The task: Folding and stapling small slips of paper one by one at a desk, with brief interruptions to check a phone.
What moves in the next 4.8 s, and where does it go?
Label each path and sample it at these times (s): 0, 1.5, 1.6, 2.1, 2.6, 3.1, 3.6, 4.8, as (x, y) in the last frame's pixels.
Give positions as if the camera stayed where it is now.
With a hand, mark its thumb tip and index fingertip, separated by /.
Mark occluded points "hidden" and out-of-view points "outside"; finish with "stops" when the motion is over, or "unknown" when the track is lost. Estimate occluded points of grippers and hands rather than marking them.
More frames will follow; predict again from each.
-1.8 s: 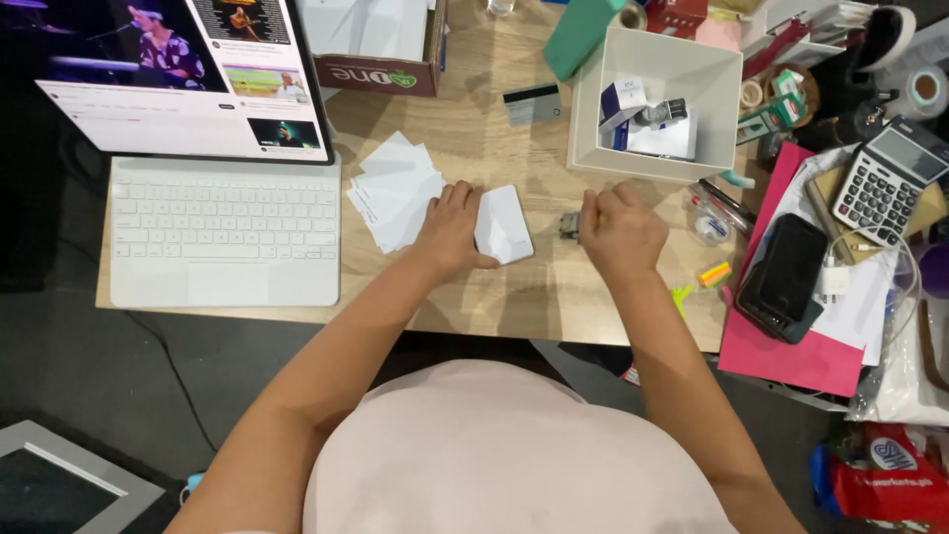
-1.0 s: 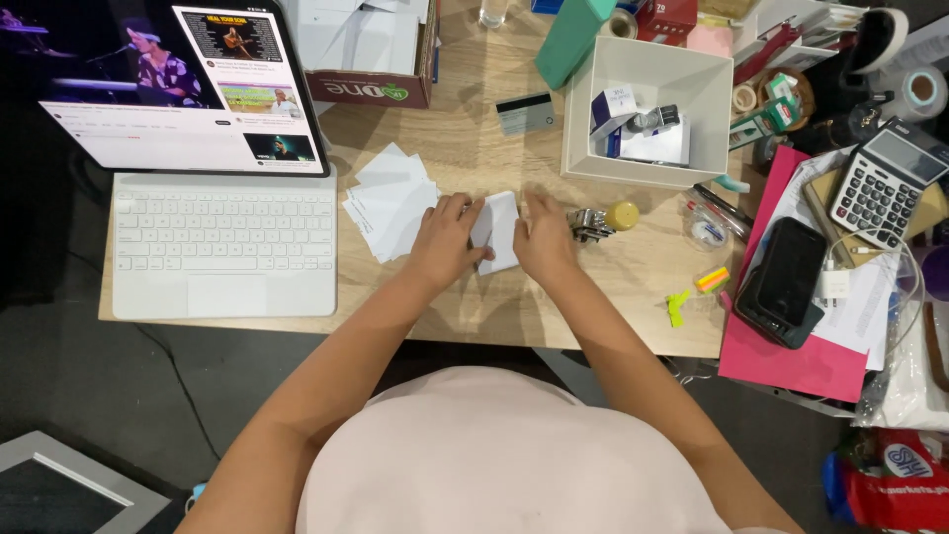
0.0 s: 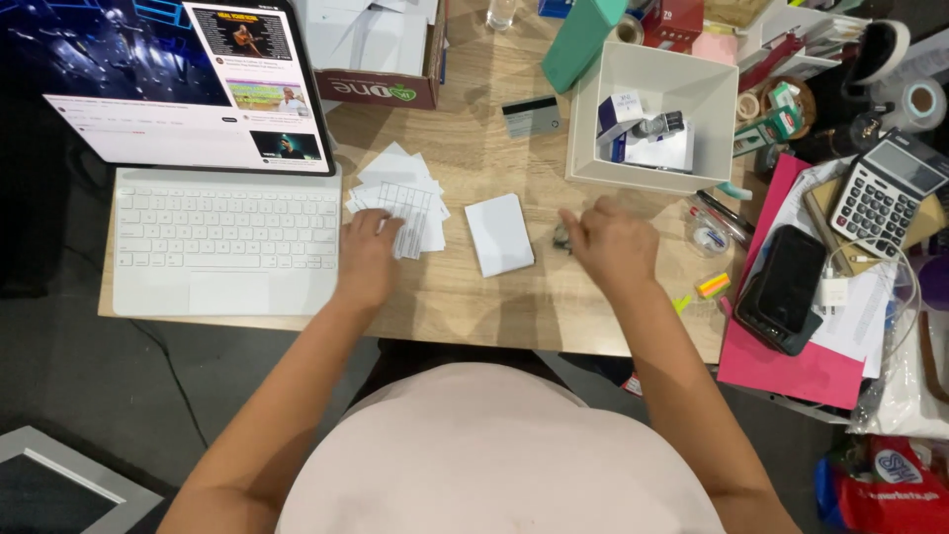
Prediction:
metal numbering stamp with gold knob: (566, 237) (571, 251) (543, 253) (501, 254) (519, 254) stops
white paper slip: hidden (512, 239) (508, 230) (447, 214) (477, 182) (487, 170) (486, 162) (400, 205)
blank white paper slip: hidden hidden hidden (442, 215) (487, 222) (484, 220) (479, 220) (602, 243)
left hand: (381, 250)/(398, 224) (488, 223)/(519, 199) (497, 227)/(516, 183) (444, 187)/(443, 182) (472, 180)/(470, 148) (460, 187)/(454, 150) (457, 177)/(455, 156) (367, 234)/(388, 221)
right hand: (563, 217)/(587, 234) (583, 228)/(596, 252) (551, 235)/(565, 256) (504, 239)/(515, 253) (497, 193)/(508, 167) (504, 181)/(513, 163) (498, 174)/(507, 161) (608, 238)/(620, 200)

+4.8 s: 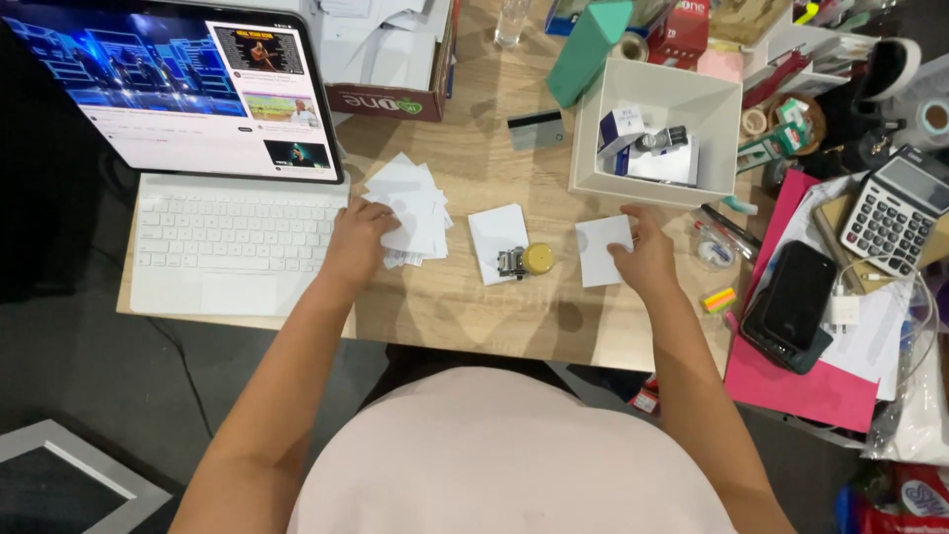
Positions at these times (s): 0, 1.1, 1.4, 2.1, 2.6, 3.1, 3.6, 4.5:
metal numbering stamp with gold knob: (522, 261) (552, 255) (520, 264) (553, 252) (572, 257) (529, 261) (516, 259) (575, 262)
white paper slip: (497, 237) (501, 226) (475, 203) (409, 221) (402, 216) (402, 216) hidden hidden
white paper slip: hidden hidden (503, 241) (503, 241) (503, 241) (495, 219) (413, 225) (416, 226)
white paper slip: hidden hidden hidden hidden hidden hidden (495, 237) (513, 247)
left hand: (375, 238)/(395, 226) (483, 217)/(486, 199) (458, 190)/(461, 172) (389, 256)/(403, 243) (499, 240)/(496, 210) (478, 201)/(481, 192) (424, 268)/(418, 245) (501, 241)/(531, 198)
right hand: (613, 248)/(625, 210) (566, 231)/(578, 248) (525, 243)/(543, 257) (567, 224)/(580, 246) (588, 227)/(601, 253) (530, 239)/(548, 256) (523, 237)/(539, 253) (592, 231)/(605, 259)

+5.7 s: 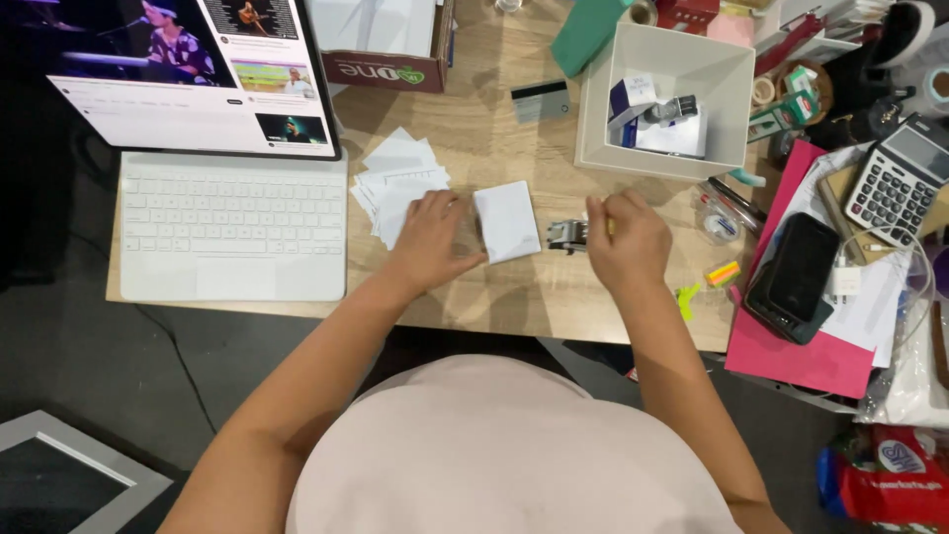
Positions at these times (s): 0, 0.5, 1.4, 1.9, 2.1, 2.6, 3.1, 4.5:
metal numbering stamp with gold knob: (571, 234) (598, 250) (504, 243) (593, 248) (605, 255) (580, 243) (515, 240) (549, 242)
white paper slip: (507, 221) (507, 221) (409, 212) (407, 210) (407, 210) (407, 210) hidden hidden
white paper slip: hidden hidden (513, 218) (513, 218) (513, 218) (517, 210) (413, 207) (391, 205)
white paper slip: hidden hidden hidden hidden hidden hidden (500, 215) (492, 195)
left hand: (480, 259)/(466, 210) (506, 240)/(503, 188) (417, 271)/(415, 246) (509, 254)/(496, 184) (506, 235)/(498, 185) (492, 209)/(495, 178) (409, 245)/(416, 240) (476, 183)/(478, 172)
right hand: (590, 201)/(602, 228) (619, 219)/(627, 245) (506, 220)/(521, 237) (615, 216)/(625, 241) (627, 222)/(638, 249) (593, 212)/(605, 235) (519, 221)/(533, 241) (554, 213)/(572, 236)

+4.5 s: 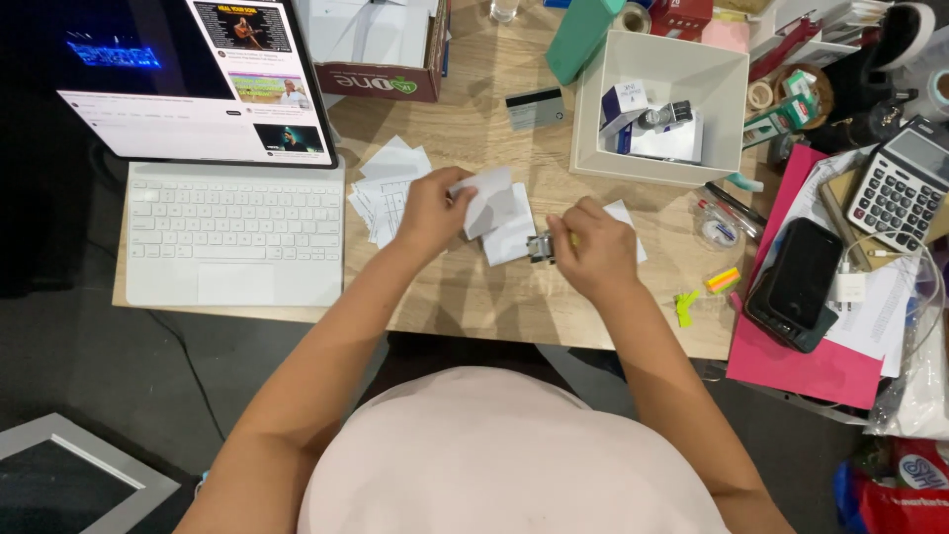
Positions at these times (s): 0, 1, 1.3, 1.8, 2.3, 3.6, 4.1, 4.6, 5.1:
metal numbering stamp with gold knob: (543, 246) (588, 241) (591, 253) (587, 252) (582, 249) (580, 260) (514, 245) (517, 240) (571, 239)
white paper slip: (488, 200) (400, 230) (400, 230) (400, 230) (400, 230) hidden hidden hidden hidden
white paper slip: (509, 233) (509, 233) (509, 233) (509, 233) (511, 218) (404, 232) stops
white paper slip: hidden hidden hidden hidden hidden (512, 223) (495, 205) (451, 181) (418, 193)
left hand: (472, 188)/(474, 178) (486, 247)/(473, 202) (494, 227)/(489, 192) (491, 224)/(485, 193) (488, 223)/(488, 198) (496, 235)/(485, 191) (474, 195)/(473, 188) (421, 172)/(419, 163) (405, 214)/(416, 210)
right hand: (547, 217)/(566, 240) (607, 209)/(618, 237) (617, 220)/(623, 251) (610, 220)/(616, 250) (601, 216)/(610, 244) (600, 230)/(608, 258) (519, 221)/(536, 240) (527, 216)/(543, 237) (589, 208)/(599, 233)

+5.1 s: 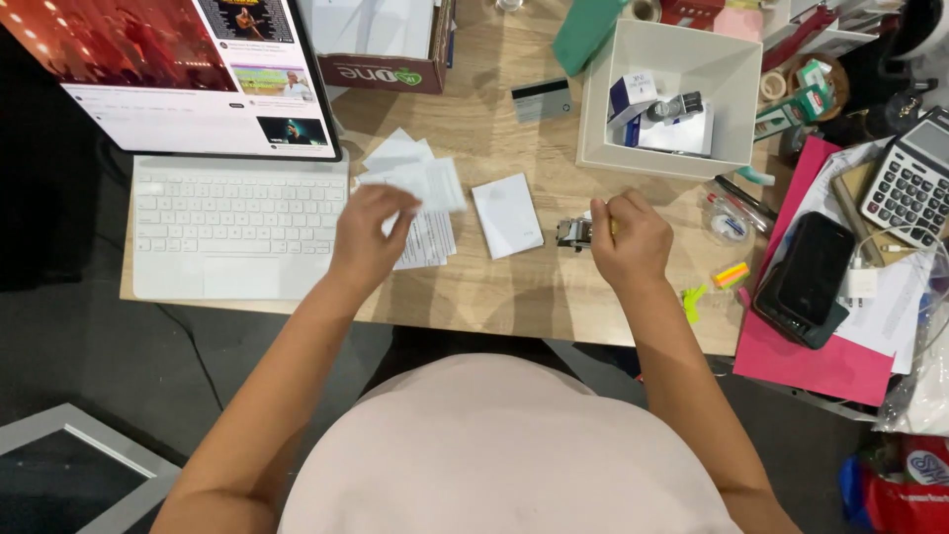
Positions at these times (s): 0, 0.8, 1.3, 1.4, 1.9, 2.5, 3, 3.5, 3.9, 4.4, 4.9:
metal numbering stamp with gold knob: (577, 233) (586, 241) (579, 237) (580, 238) (584, 237) (581, 227) (583, 209) (595, 202) stops
white paper slip: (423, 187) (408, 213) (408, 213) (408, 213) (408, 213) (408, 213) (408, 213) (408, 213) (408, 213) (408, 213) hidden
white paper slip: (507, 215) (507, 215) (507, 215) (507, 215) (507, 215) (521, 219) (519, 211) (515, 208) (513, 209) (510, 213) (442, 185)
left hand: (409, 208)/(420, 203) (497, 223)/(489, 187) (498, 214)/(529, 180) (496, 210)/(531, 180) (494, 213)/(529, 184) (495, 222)/(525, 182) (496, 222)/(513, 181) (499, 218)/(510, 180) (501, 219)/(510, 183) (498, 221)/(507, 182) (440, 199)/(447, 189)
right hand: (596, 201)/(606, 227) (608, 210)/(616, 238) (602, 205)/(612, 233) (605, 206)/(612, 235) (609, 203)/(616, 234) (601, 194)/(608, 224) (596, 174)/(609, 197) (520, 232)/(539, 197) (525, 223)/(535, 194) (528, 220)/(541, 191) (528, 125)/(515, 110)

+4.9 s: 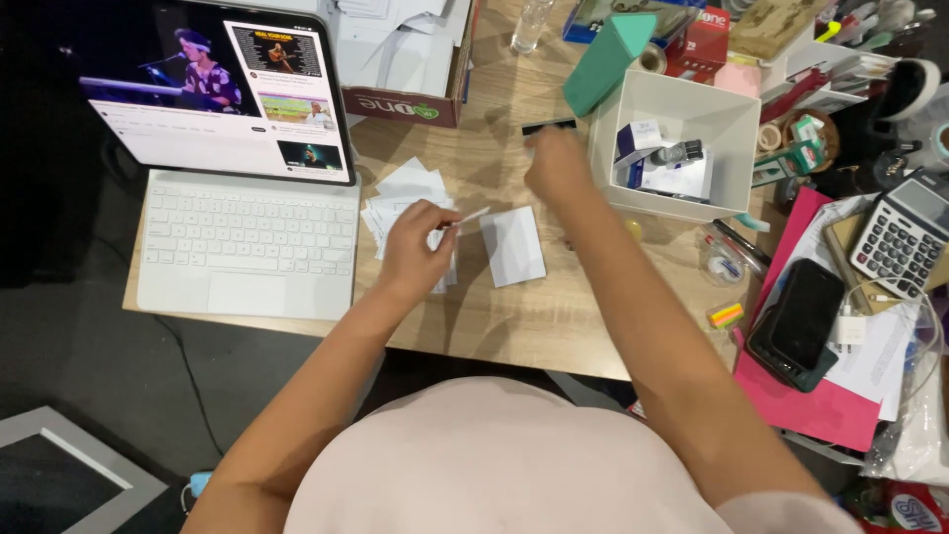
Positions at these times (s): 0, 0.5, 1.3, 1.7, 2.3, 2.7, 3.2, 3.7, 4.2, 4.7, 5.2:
metal numbering stamp with gold knob: (600, 238) (600, 238) (600, 238) (600, 238) (581, 237) (559, 241) (505, 261) (517, 269) (563, 269) (586, 267) (581, 273)
grey card with black stripe: (546, 131) (537, 143) (682, 196) (759, 225) (751, 244) stops
white paper slip: (463, 221) (411, 246) (423, 257) (423, 257) (423, 257) (423, 257) (423, 257) (423, 257) hidden hidden hidden
white paper slip: (513, 246) (513, 246) (513, 246) (513, 246) (518, 238) (514, 236) (505, 217) (487, 207) (424, 257) (413, 254) (413, 254)
left hand: (453, 229)/(462, 220) (424, 287)/(420, 273) (513, 290)/(499, 210) (512, 269)/(504, 210) (503, 250)/(506, 218) (491, 234)/(496, 204) (488, 230)/(496, 203) (466, 200)/(472, 179) (407, 279)/(414, 274) (514, 263)/(502, 206) (505, 249)/(512, 217)
right hand: (539, 161)/(528, 145) (554, 133)/(552, 120) (791, 243)/(794, 222) (766, 236)/(802, 205) (607, 226)/(607, 224) (567, 220)/(588, 241) (505, 231)/(520, 249) (522, 239)/(538, 261) (585, 242)/(591, 265) (607, 247)/(615, 266) (598, 253)/(608, 274)

